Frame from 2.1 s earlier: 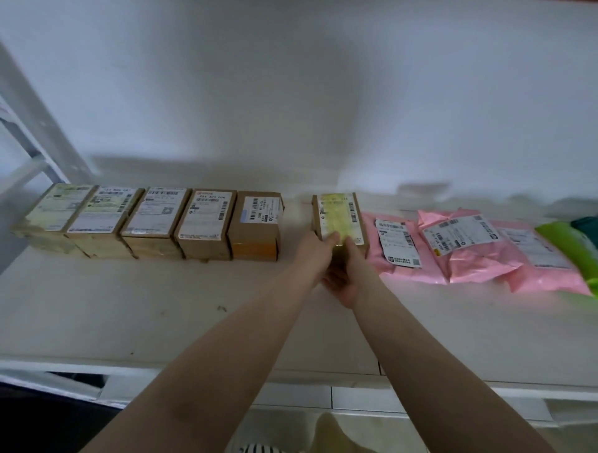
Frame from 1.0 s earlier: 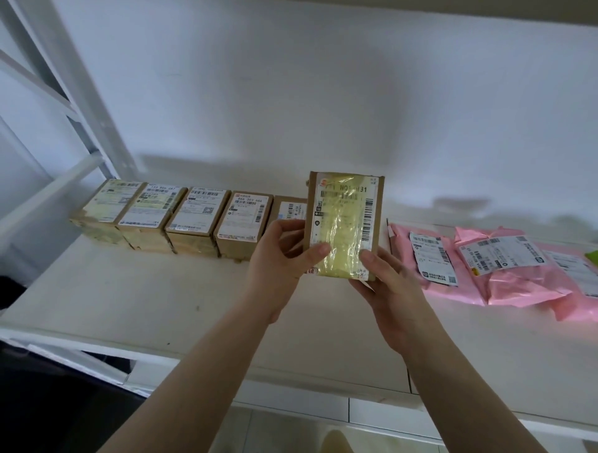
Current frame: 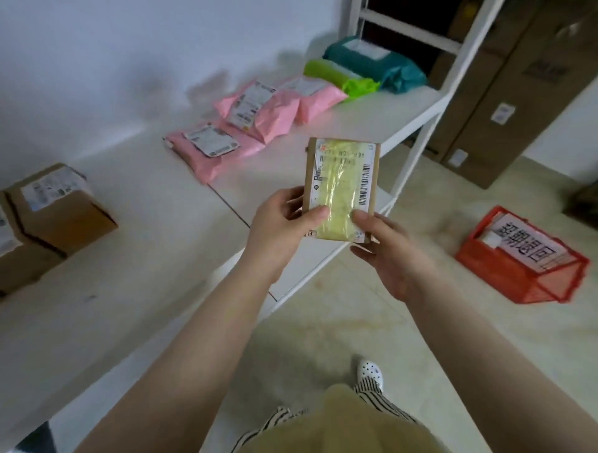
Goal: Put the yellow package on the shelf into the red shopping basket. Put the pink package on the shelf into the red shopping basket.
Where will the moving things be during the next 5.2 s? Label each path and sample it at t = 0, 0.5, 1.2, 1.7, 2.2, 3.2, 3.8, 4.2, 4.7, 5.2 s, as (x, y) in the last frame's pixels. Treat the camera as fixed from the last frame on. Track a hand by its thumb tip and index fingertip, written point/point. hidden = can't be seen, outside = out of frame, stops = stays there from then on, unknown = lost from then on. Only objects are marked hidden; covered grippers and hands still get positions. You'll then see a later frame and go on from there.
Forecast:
cardboard box with yellow label: (342, 191) (567, 224) outside outside (548, 237) (504, 255) (542, 224) hidden hidden hidden
left hand: (325, 211)/(312, 191) (566, 229)/(543, 216) outside outside (546, 239)/(541, 241) (503, 255)/(497, 259) (522, 223)/(519, 227) (536, 165)/(534, 162) (469, 162)/(465, 158) (324, 145)/(323, 148)
right hand: (352, 217)/(344, 214) (594, 240)/(572, 240) outside outside (553, 239)/(547, 247) (507, 259)/(506, 263) (538, 227)/(532, 232) (558, 164)/(548, 163) (483, 141)/(478, 144) (342, 129)/(340, 143)

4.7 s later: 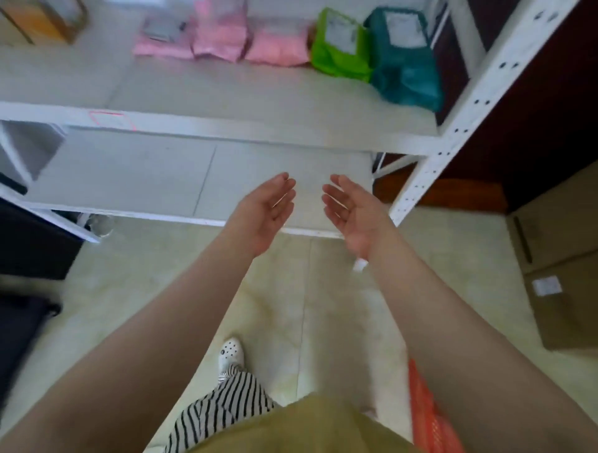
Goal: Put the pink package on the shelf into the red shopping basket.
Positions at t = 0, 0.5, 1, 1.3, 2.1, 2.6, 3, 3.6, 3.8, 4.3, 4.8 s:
flat pink mailer bag: (165, 36) (165, 36) (165, 36) (165, 28) (117, 5) outside (101, 1) (100, 26) stops
left hand: (283, 181)/(289, 176) (96, 32)/(101, 38) (104, 2)/(112, 33) outside/(119, 29) (77, 9)/(77, 7) (56, 3)/outside (59, 6)/(67, 19) (71, 21)/(92, 39) (74, 21)/(88, 36) (136, 16)/(148, 40) (189, 18)/(199, 47)
right hand: (335, 179)/(329, 179) (156, 42)/(163, 61) (150, 17)/(158, 41) (161, 29)/(167, 42) (103, 5)/(113, 11) (80, 1)/outside (88, 4)/(98, 5) (99, 23)/(111, 29) (99, 22)/(104, 29) outside/(169, 9) (213, 9)/(235, 1)

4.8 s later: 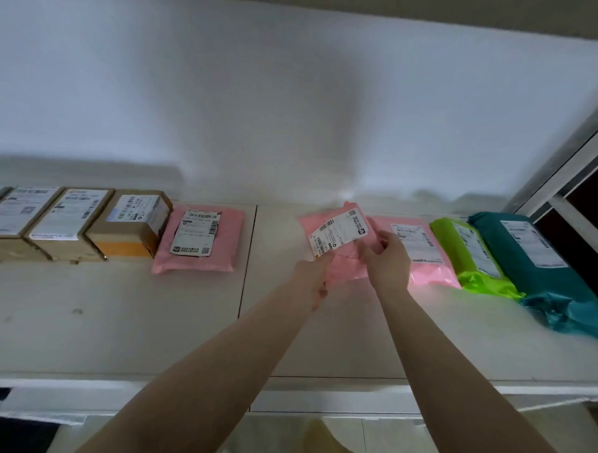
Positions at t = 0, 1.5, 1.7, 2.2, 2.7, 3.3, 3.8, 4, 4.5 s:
puffy pink mailer bag with yellow-cornered label: (340, 241) (297, 255) (299, 256) (321, 269) (410, 381) outside outside outside outside
left hand: (332, 251)/(329, 269) (264, 248)/(260, 241) (268, 250)/(262, 243) (295, 264)/(289, 256) (384, 378)/(379, 361) outside outside outside outside
right hand: (361, 243)/(377, 229) (324, 254)/(318, 250) (326, 255)/(320, 249) (354, 275)/(349, 268) (451, 428)/(445, 414) outside unknown

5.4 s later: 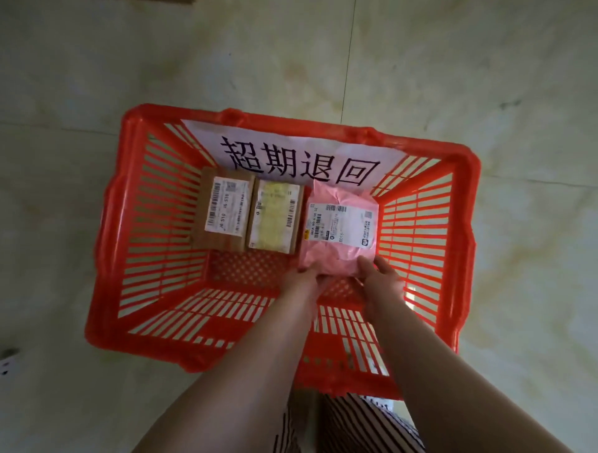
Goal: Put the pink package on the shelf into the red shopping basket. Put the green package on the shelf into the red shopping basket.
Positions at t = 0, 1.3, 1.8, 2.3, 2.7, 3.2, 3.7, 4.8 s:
left hand: (326, 263)/(322, 265) (316, 302)/(312, 323) unknown
right hand: (355, 257)/(364, 253) (368, 298)/(361, 301) unknown

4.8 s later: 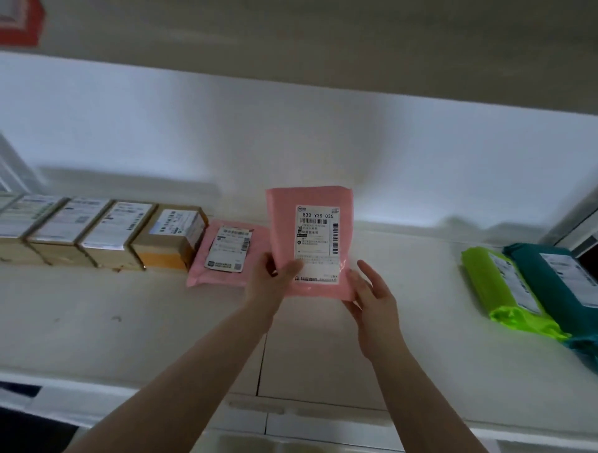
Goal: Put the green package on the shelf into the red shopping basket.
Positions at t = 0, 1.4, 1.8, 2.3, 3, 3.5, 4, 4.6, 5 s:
smooth pink mailer bag: (311, 241) (301, 259) (304, 262) (294, 259) stops
lime green mailer bag: (509, 291) (509, 291) (509, 291) (509, 291) (510, 289) (473, 267) (385, 247) (322, 252) (310, 247)
left hand: (301, 263)/(291, 257) (275, 264)/(261, 253) (296, 258)/(281, 245) (431, 274)/(410, 259) (517, 291)/(488, 296) (471, 279)/(453, 282) (376, 281)/(368, 262) (302, 284)/(306, 267) (286, 277)/(288, 262)
right hand: (350, 274)/(358, 262) (320, 262)/(314, 269) (334, 260)/(333, 270) (512, 302)/(506, 319) (527, 309)/(539, 345) (492, 291)/(512, 302) (417, 271)/(417, 261) (352, 279)/(357, 261) (338, 274)/(341, 258)

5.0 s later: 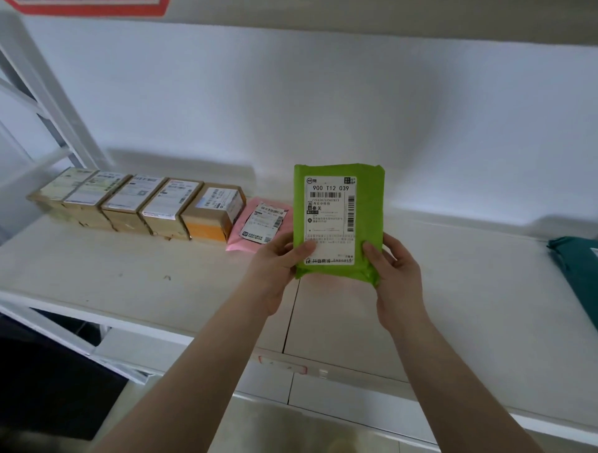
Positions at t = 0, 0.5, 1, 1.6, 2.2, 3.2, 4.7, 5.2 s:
lime green mailer bag: (338, 221) (328, 218) (396, 262) outside hidden hidden outside outside
left hand: (314, 245)/(317, 232) (301, 240)/(304, 227) (360, 279)/(367, 265) outside unknown
right hand: (364, 247)/(367, 233) (351, 243)/(356, 230) (416, 294)/(413, 281) outside unknown

